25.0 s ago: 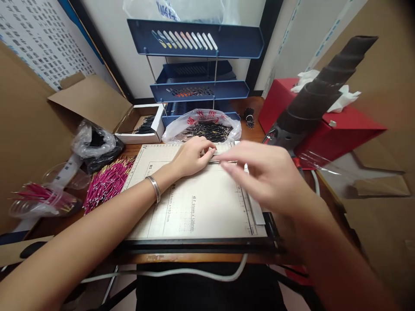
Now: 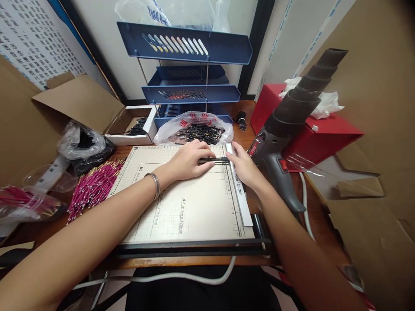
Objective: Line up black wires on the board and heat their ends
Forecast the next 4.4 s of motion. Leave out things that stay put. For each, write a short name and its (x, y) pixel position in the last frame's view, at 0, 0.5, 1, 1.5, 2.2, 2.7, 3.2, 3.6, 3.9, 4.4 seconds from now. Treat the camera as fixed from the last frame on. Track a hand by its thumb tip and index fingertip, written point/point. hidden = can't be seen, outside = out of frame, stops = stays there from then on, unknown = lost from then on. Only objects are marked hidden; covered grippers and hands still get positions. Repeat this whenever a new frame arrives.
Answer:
left hand: (215, 163)/(214, 159) (215, 161)/(213, 159) (216, 170)/(222, 166) (219, 176)/(222, 167) (217, 152)/(216, 154) (216, 155)/(217, 157) (209, 153)/(210, 156) stops

